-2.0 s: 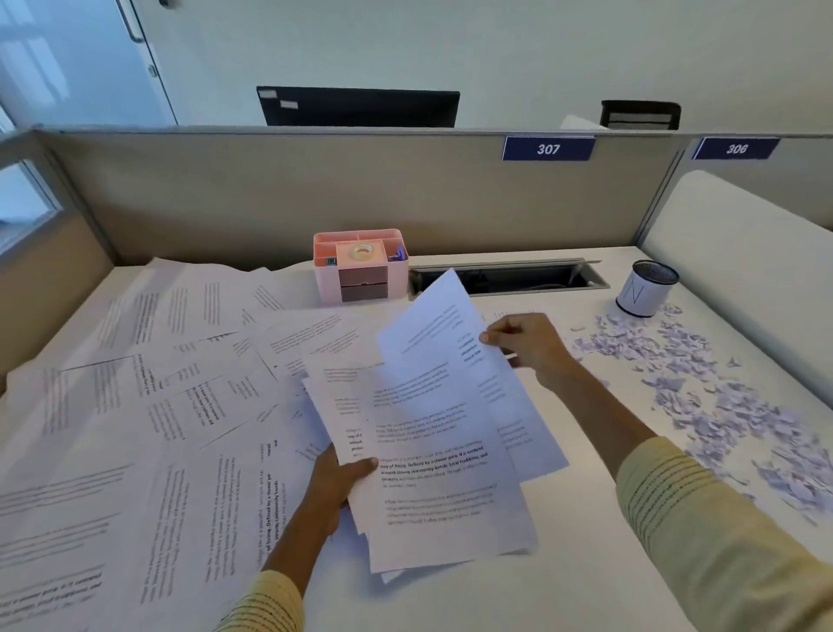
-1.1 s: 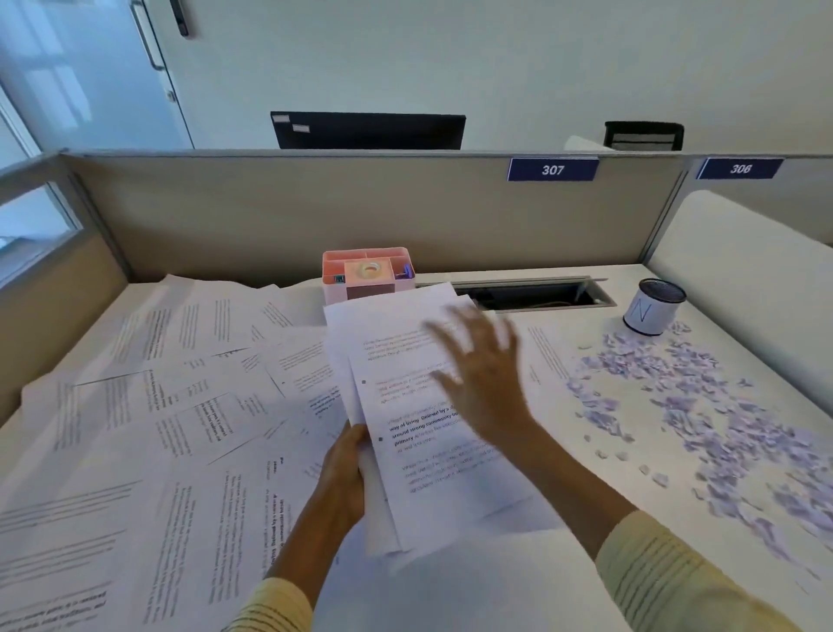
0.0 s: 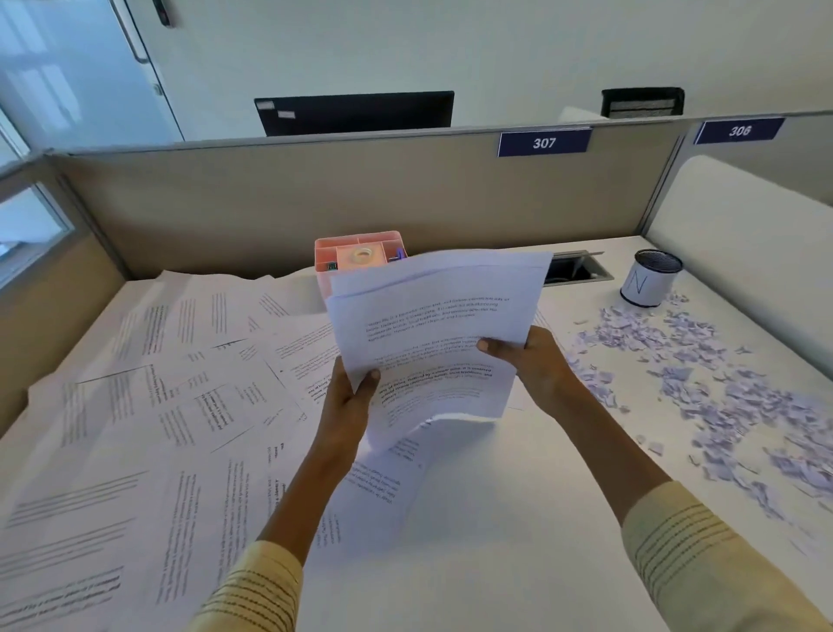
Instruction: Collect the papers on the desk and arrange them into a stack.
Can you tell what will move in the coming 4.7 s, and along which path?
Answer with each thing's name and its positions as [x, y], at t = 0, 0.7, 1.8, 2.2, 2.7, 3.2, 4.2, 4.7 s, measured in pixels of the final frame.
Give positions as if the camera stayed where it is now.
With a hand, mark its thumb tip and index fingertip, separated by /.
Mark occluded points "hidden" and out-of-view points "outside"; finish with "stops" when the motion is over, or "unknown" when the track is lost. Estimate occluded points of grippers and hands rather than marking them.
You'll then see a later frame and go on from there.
stack of printed papers: [436, 345] [456, 374] [519, 509] stops
bundle of printed sheets: hidden hidden [371, 427] [364, 362] [370, 365] [362, 341] [369, 382] [399, 447]
printed paper sheets: hidden hidden [467, 343] [482, 346] [476, 349] [474, 317] [486, 121] hidden
left hand: [384, 369]/[377, 344] [376, 394]/[383, 382] [313, 421]/[302, 415] [305, 353]/[299, 351] [318, 346]/[312, 341] [311, 309]/[312, 304] [282, 371]/[284, 365] [317, 405]/[321, 404]
right hand: [477, 343]/[476, 324] [495, 354]/[496, 346] [513, 358]/[533, 353] [467, 330]/[474, 306] [460, 339]/[460, 305] [463, 291]/[461, 279] [459, 136]/[457, 168] [408, 466]/[436, 479]

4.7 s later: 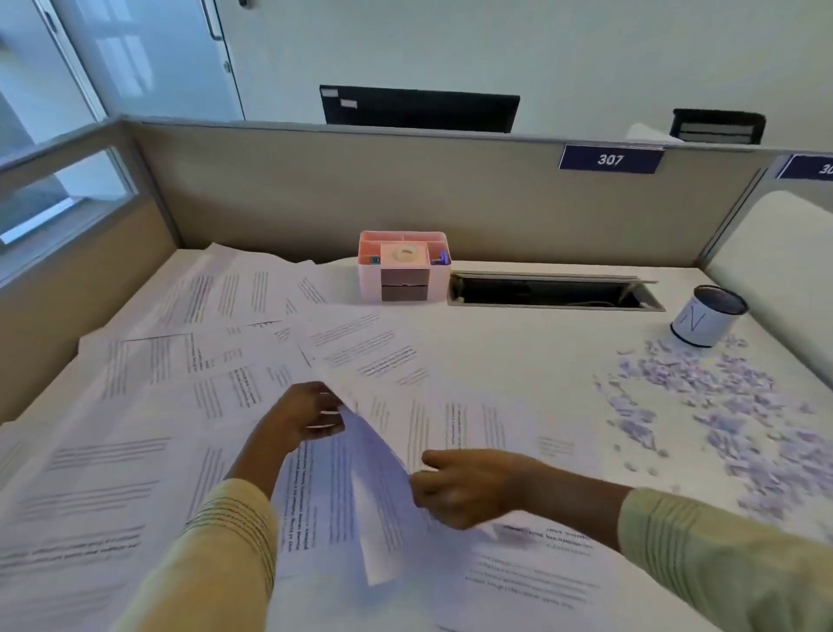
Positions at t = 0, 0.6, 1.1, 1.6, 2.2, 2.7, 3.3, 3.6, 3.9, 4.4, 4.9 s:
bundle of printed sheets: [423, 456] [428, 465] [442, 402] [451, 300] [454, 322] [443, 358] [512, 391] [532, 511] [521, 518] [525, 490] [518, 452]
left hand: [346, 400]/[350, 399] [356, 439]/[343, 413] [398, 328]/[395, 302] [367, 325]/[369, 316] [372, 334]/[372, 309] [380, 364]/[378, 345] [425, 376]/[429, 361] [451, 472]/[456, 454] [456, 480]/[440, 455] [485, 490]/[459, 451] [302, 466]/[305, 449]
right hand: [431, 478]/[457, 496] [436, 430]/[413, 404] [467, 355]/[461, 330] [494, 301]/[497, 270] [491, 325]/[499, 294] [480, 347]/[488, 329] [556, 350]/[564, 351] [576, 464]/[589, 463] [588, 496]/[624, 495] [568, 465]/[585, 439] [426, 426]/[434, 403]

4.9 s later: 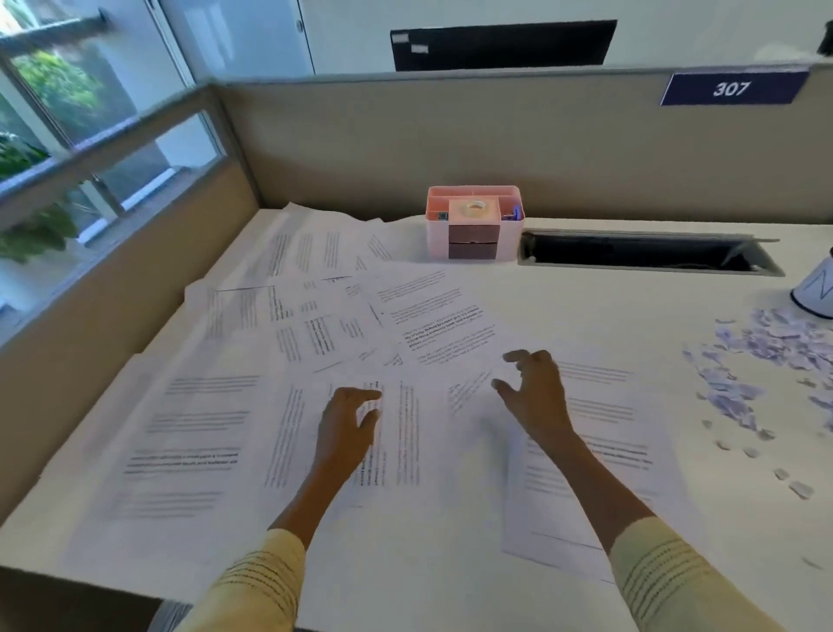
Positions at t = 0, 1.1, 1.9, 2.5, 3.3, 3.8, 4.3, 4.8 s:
bundle of printed sheets: [351, 437] [322, 399] [352, 392] [369, 363] [405, 344] [400, 319] [364, 237] [257, 309]
printed paper sheets: [182, 456] [173, 424] [200, 414] [197, 415] [238, 279] [245, 266] [252, 289] hidden
left hand: [371, 410]/[374, 395] [227, 384]/[245, 355] [283, 414]/[320, 383] [272, 437]/[321, 389] [256, 269]/[258, 267] [244, 279]/[245, 274] [252, 311]/[252, 306] [285, 364]/[283, 362]
right hand: [491, 383]/[501, 361] [425, 344]/[439, 344] [438, 341]/[482, 319] [451, 343]/[468, 342] [484, 328]/[502, 325] [467, 333]/[471, 324] [473, 260]/[489, 258] [438, 307]/[422, 315]

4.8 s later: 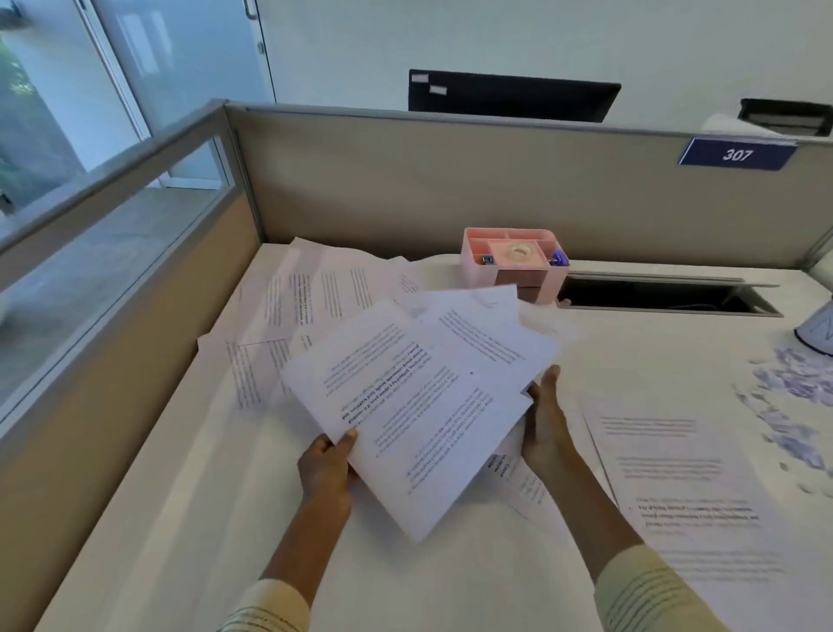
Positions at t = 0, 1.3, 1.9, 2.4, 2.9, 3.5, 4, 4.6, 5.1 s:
bundle of printed sheets: [423, 397] [420, 416] [419, 365] [424, 325] [428, 318] [441, 322] [557, 350] [609, 378] [582, 395]
left hand: [355, 436]/[353, 434] [434, 448]/[431, 451] [368, 396]/[363, 351] [368, 341]/[348, 308] [370, 339]/[345, 302] [392, 363]/[363, 319] [448, 365]/[419, 317] [495, 391]/[478, 357] [462, 386]/[468, 381]
right hand: [546, 367]/[508, 371] [490, 426]/[498, 412] [520, 343]/[511, 328] [554, 324]/[538, 303] [544, 294]/[527, 284] [562, 308]/[557, 294] [681, 304]/[636, 285] [611, 383]/[607, 353] [598, 384]/[600, 367]

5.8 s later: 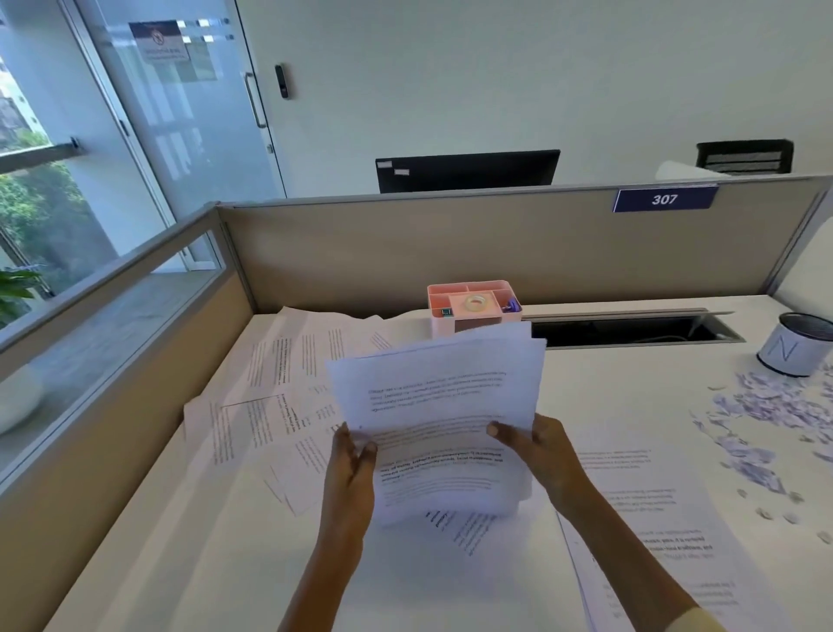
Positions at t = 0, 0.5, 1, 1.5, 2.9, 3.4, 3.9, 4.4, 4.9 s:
bundle of printed sheets: [442, 427] [452, 427] [475, 426] [583, 462] [578, 535] stops
bundle of printed sheets: [466, 528] [466, 528] [466, 528] [466, 528] [422, 456] [334, 503] [361, 519] [348, 530] [366, 518]
printed paper sheet: hidden hidden hidden hidden hidden [252, 513] [284, 504] [289, 498] [292, 562]
left hand: [368, 439]/[371, 417] [367, 462]/[378, 446] [391, 461]/[398, 463] [411, 495]/[417, 474] [323, 486]/[306, 469] [310, 584]/[327, 580] [303, 535]/[262, 492] [324, 554]/[275, 503] [316, 529]/[290, 502]
right hand: [485, 424]/[487, 412] [500, 435]/[498, 428] [505, 445]/[508, 429] [616, 448]/[620, 448] [405, 507]/[422, 481] [427, 524]/[434, 512] [434, 540]/[498, 493] [406, 516]/[468, 502] [417, 498]/[431, 486]

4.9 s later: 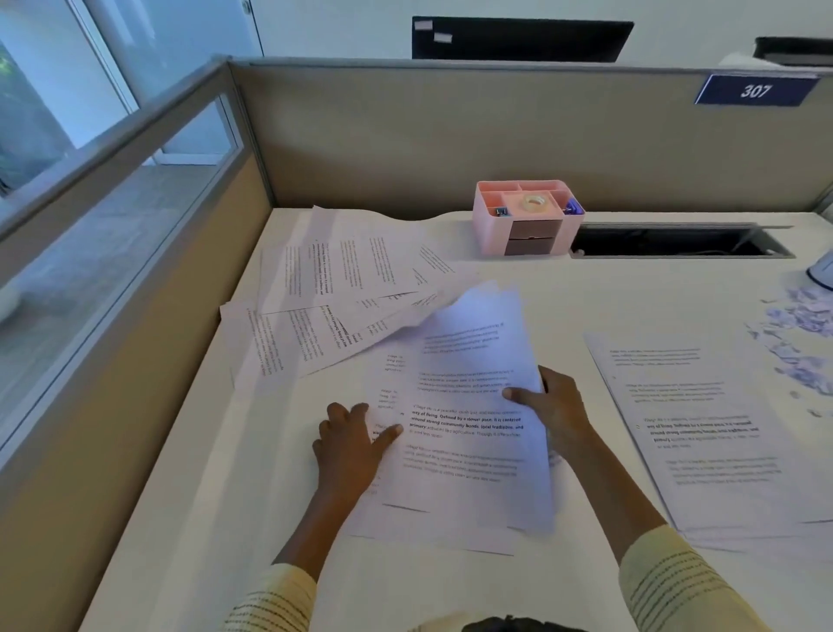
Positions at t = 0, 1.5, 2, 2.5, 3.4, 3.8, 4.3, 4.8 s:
bundle of printed sheets: [466, 410] [570, 328] [539, 311] [448, 318] [409, 288] [388, 358] [413, 368] [407, 316]
printed paper sheet: [384, 450] [376, 407] [355, 271] hidden hidden hidden hidden hidden
printed paper sheet: hidden hidden hidden hidden [528, 344] [534, 293] [497, 311] [500, 414]
left hand: [399, 421]/[362, 397] [358, 369]/[348, 355] [296, 276]/[301, 236] [377, 317]/[359, 306] [353, 309]/[349, 290] [330, 343]/[327, 329] [364, 337]/[366, 328] [412, 365]/[414, 354]
right hand: [501, 394]/[511, 384] [637, 331]/[635, 332] [582, 310]/[579, 320] [519, 299]/[511, 310] [523, 307]/[514, 292] [584, 236]/[566, 226] [498, 255]/[467, 273] [466, 298]/[470, 237]

